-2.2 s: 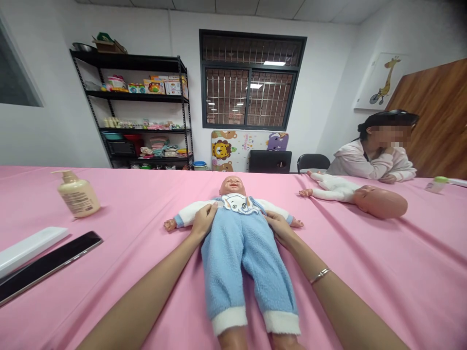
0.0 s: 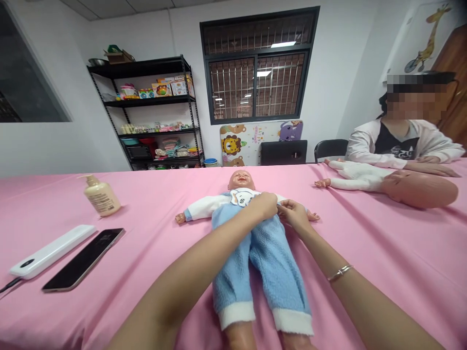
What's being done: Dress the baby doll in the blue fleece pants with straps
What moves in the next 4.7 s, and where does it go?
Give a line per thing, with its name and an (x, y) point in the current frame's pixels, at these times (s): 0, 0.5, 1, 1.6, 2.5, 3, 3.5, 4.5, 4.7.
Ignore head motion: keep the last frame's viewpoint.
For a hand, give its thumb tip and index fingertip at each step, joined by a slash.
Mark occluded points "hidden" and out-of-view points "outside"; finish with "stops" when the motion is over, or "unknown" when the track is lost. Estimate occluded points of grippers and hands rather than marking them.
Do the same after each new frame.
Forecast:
left hand: (275, 207)/(275, 210) (265, 201)/(267, 187) (268, 198)/(271, 190) (265, 203)/(269, 191) (286, 222)/(287, 228) (296, 231)/(287, 221) (218, 208)/(216, 216) unknown
right hand: (274, 204)/(279, 207) (281, 215)/(280, 201) (294, 198)/(302, 184) (266, 200)/(264, 200) (260, 187)/(265, 188) (256, 197)/(252, 192) (272, 211)/(264, 195) (286, 214)/(276, 203) (286, 214)/(277, 202)

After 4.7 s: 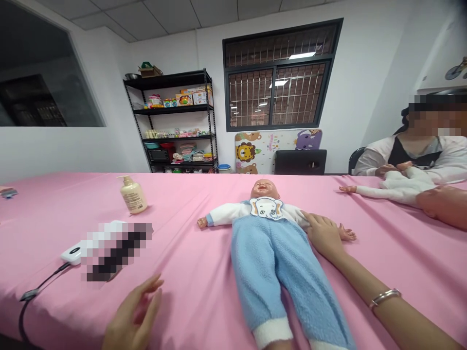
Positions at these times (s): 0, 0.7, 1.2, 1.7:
left hand: (156, 295)/(155, 280) (154, 297)/(161, 286) (161, 291)/(164, 284) (235, 228)/(242, 219)
right hand: (313, 226)/(303, 213) (313, 227)/(303, 214) (302, 227)/(296, 211) (298, 222)/(294, 222)

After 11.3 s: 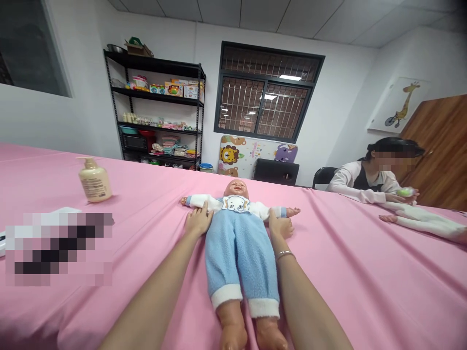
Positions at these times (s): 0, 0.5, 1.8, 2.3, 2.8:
blue fleece pants with straps: (239, 243) (237, 240) (239, 234) stops
left hand: (212, 211)/(206, 202) (205, 216)/(204, 201) (221, 214)/(221, 210) (217, 213)/(219, 213) (215, 210)/(213, 213)
right hand: (273, 209)/(284, 219) (279, 218)/(286, 224) (269, 215)/(269, 215) (266, 223)/(264, 223) (225, 291)/(228, 275)

